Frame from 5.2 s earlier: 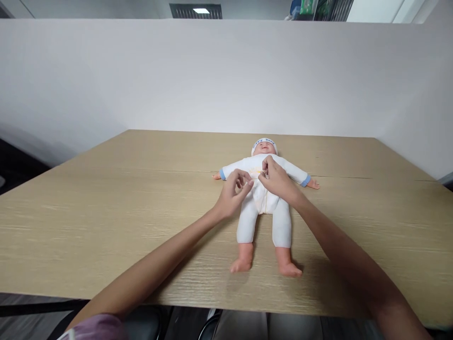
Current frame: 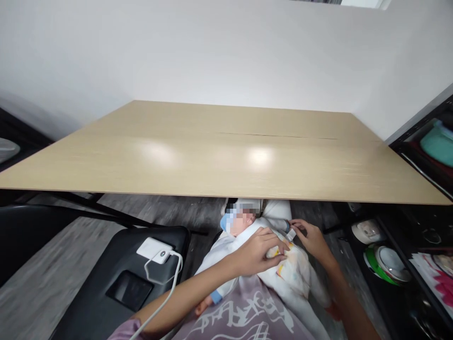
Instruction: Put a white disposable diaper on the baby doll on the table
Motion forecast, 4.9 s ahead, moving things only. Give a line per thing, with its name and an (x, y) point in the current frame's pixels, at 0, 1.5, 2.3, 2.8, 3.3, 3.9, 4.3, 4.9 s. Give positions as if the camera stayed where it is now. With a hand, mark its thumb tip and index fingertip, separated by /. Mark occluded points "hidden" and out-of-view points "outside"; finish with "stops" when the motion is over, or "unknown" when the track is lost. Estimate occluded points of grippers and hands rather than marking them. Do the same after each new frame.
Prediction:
baby doll in white outfit: (262, 257) (264, 256) (260, 258) (261, 264) (257, 266) (270, 211) (265, 187) (256, 150)
white disposable diaper: (289, 267) hidden hidden (277, 203) stops
left hand: (286, 261)/(288, 255) (309, 274)/(310, 248) (301, 297)/(304, 272) (303, 304)/(308, 279) (248, 301)/(250, 290) (236, 194)/(229, 176) (236, 171)/(227, 166) (235, 141)/(227, 136)

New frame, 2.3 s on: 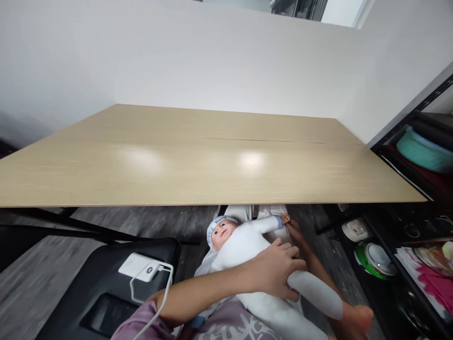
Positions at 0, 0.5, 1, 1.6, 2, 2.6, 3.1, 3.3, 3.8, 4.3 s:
baby doll in white outfit: (256, 267) (258, 273) (254, 278) (265, 217) (259, 193) (248, 156) (248, 143) stops
left hand: (300, 304)/(301, 278) (301, 312)/(305, 285) (246, 317)/(248, 305) (230, 202)/(222, 183) (229, 177)/(219, 173) (226, 147)/(218, 142) (222, 137)/(217, 132) (221, 138)/(217, 132) (221, 138)/(217, 131) (218, 138)/(215, 132)

